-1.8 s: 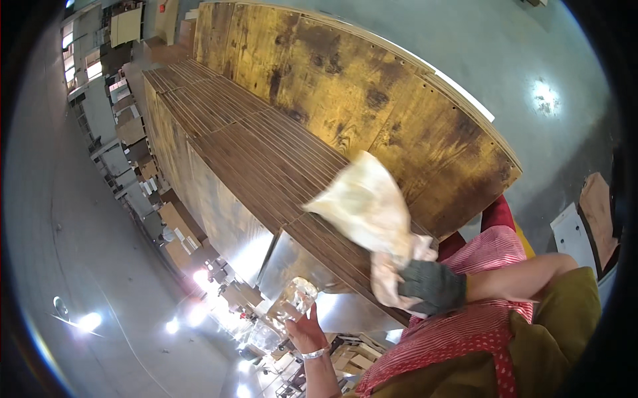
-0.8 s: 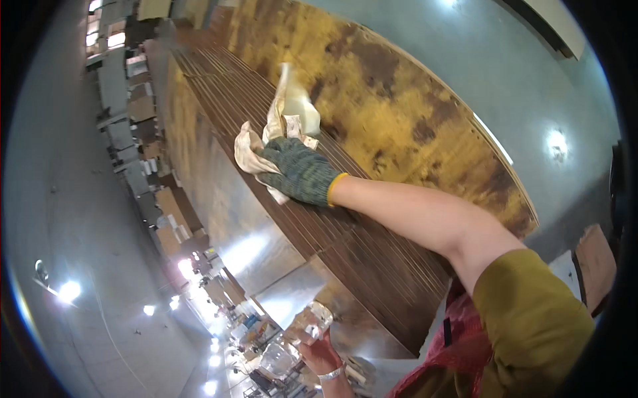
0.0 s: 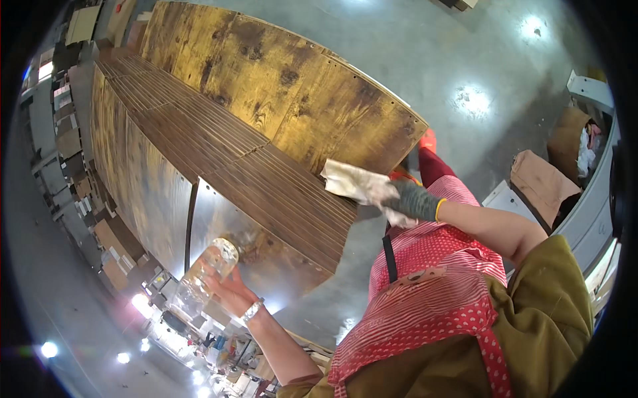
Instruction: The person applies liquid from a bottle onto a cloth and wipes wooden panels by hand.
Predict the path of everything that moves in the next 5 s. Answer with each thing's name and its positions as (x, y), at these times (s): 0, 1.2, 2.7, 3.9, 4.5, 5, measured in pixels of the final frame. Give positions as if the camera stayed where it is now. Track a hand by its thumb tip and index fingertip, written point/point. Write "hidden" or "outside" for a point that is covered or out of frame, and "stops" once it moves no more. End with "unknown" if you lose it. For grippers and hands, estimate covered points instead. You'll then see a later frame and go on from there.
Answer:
stained white cloth: (364, 187) (252, 172) outside (165, 35) (163, 28) (161, 38)
clear plastic bottle with black cap: (204, 275) (211, 292) (154, 14) (139, 61) (112, 200) (109, 197)
left hand: (204, 278)/(198, 266) (216, 286)/(215, 286) (215, 52)/(180, 60) (182, 62)/(172, 82) (127, 209)/(144, 237) (145, 116)/(147, 127)
right hand: (384, 205)/(382, 200) (269, 221)/(270, 208) outside/(211, 10) (164, 22)/(160, 36) (159, 18)/(156, 30) (158, 26)/(156, 39)

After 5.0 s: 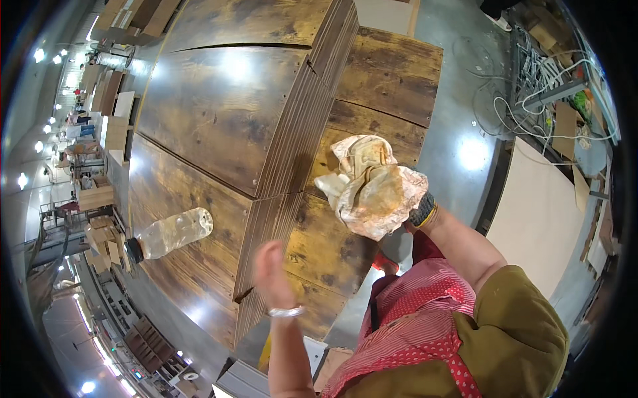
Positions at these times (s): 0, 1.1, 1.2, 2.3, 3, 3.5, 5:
stained white cloth: (372, 189) (367, 209) (366, 209) (345, 212) (376, 230) (363, 234) (378, 299)
left hand: (269, 255)/(259, 240) (321, 210)/(317, 202) (321, 214)/(316, 205) (320, 225)/(327, 208) (340, 231)/(328, 212) (345, 237)/(346, 231) (295, 273)/(294, 267)
right hand: (392, 177)/(374, 169) (390, 193)/(369, 186) (391, 190)/(368, 185) (373, 229)/(368, 212) (374, 206)/(371, 203) (374, 218)/(363, 211) (442, 304)/(417, 291)

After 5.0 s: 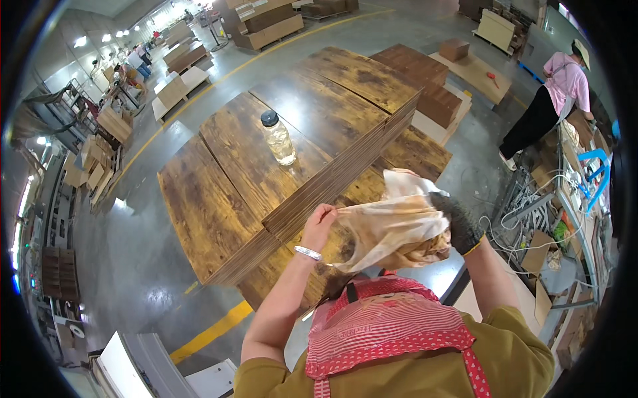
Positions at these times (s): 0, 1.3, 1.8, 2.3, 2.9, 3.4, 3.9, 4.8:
stained white cloth: (394, 227) (377, 220) (385, 231) (373, 231) (391, 222) (392, 206) (345, 141) (379, 197)
clear plastic bottle with black cap: (279, 139) (279, 139) (279, 139) (279, 139) (279, 139) (278, 139) (332, 202) (363, 227)
left hand: (333, 214)/(333, 211) (338, 201)/(342, 199) (371, 201)/(364, 181) (347, 209)/(349, 211) (279, 173)/(253, 160) (292, 151)/(271, 146) (343, 227)/(321, 204) (364, 246)/(348, 230)
right hand: (439, 196)/(426, 195) (398, 245)/(395, 239) (390, 241)/(377, 238) (414, 213)/(392, 220) (403, 233)/(394, 229) (411, 208)/(400, 204) (367, 168)/(366, 155) (391, 194)/(384, 189)

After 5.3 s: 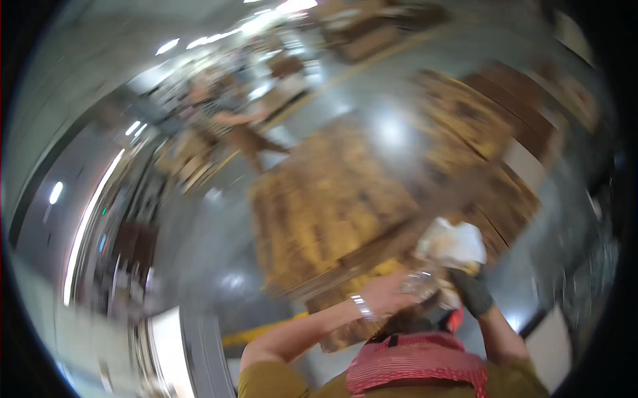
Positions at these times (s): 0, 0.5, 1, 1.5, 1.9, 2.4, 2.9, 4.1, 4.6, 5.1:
stained white cloth: (452, 245) (454, 267) (442, 260) (443, 266) (442, 262) (445, 276) (446, 263) (460, 193) (470, 169) (472, 158)
clear plastic bottle with black cap: (421, 286) (424, 294) (417, 283) (423, 276) (429, 275) (430, 285) (416, 229) (347, 185) stops
left hand: (413, 302)/(401, 281) (410, 308)/(402, 281) (411, 298)/(399, 275) (408, 286)/(401, 267) (400, 284)/(394, 265) (395, 297)/(394, 280) (385, 251)/(377, 232) (330, 183)/(330, 173) stops
right hand: (448, 287)/(446, 276) (450, 276)/(444, 275) (447, 260)/(439, 256) (459, 255)/(448, 249) (460, 253)/(449, 261) (464, 271)/(447, 269) (463, 260)/(454, 255) (444, 197)/(446, 196) (445, 178)/(453, 171) (462, 159)/(465, 158)

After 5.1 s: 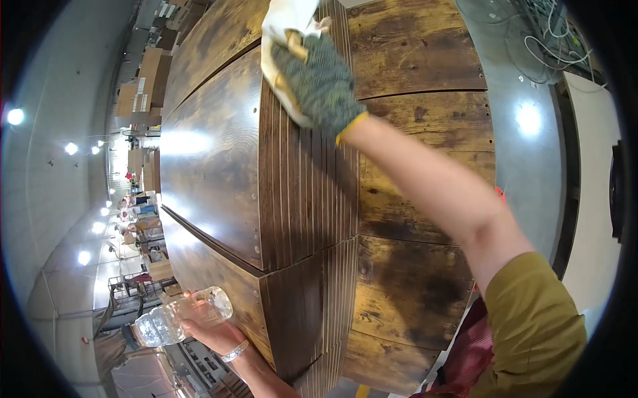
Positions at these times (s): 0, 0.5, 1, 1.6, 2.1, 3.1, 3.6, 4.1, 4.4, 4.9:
stained white cloth: (287, 45) (314, 114) (357, 130) (318, 231) (379, 187) (352, 291) (361, 302) (373, 72) (353, 248) (306, 233)
clear plastic bottle with black cap: (179, 317) (178, 320) (174, 321) (174, 317) (173, 311) (175, 321) (178, 317) (135, 285) (150, 193) (153, 195)
left hand: (177, 321)/(178, 298) (174, 324)/(170, 303) (171, 326)/(176, 300) (169, 313)/(170, 289) (169, 314)/(168, 291) (174, 320)/(171, 298) (176, 318)/(171, 298) (138, 276)/(138, 264) (149, 186)/(153, 187) (161, 184)/(158, 183)
right hand: (273, 66)/(282, 57) (299, 161)/(304, 147) (344, 168)/(345, 154) (327, 287)/(319, 276) (364, 226)/(370, 209) (359, 286)/(359, 284) (378, 294)/(368, 289) (392, 82)/(387, 79) (371, 243)/(365, 233) (332, 291)/(325, 273)

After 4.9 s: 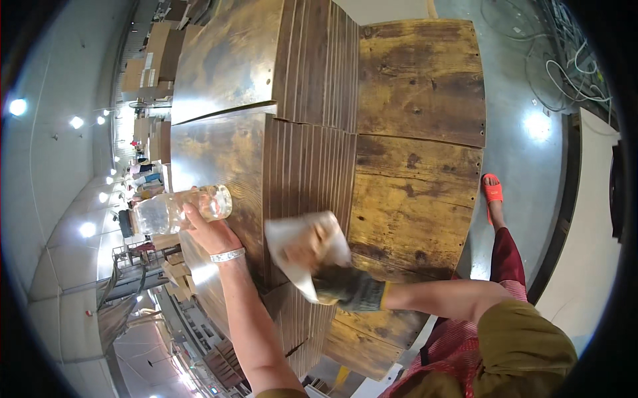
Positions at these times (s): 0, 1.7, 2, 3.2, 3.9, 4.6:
stained white cloth: (307, 249) (353, 102) (364, 47) (360, 97) (366, 43) (370, 130)
left hand: (186, 207)/(180, 195) (194, 192)/(188, 187) (196, 192)/(190, 188) (187, 195)/(182, 189) (183, 199)/(180, 190) (192, 202)/(185, 194)
right hand: (322, 297)/(318, 282) (334, 121)/(331, 120) (355, 93)/(353, 81) (349, 133)/(337, 110) (346, 90)/(350, 76) (359, 184)/(357, 166)

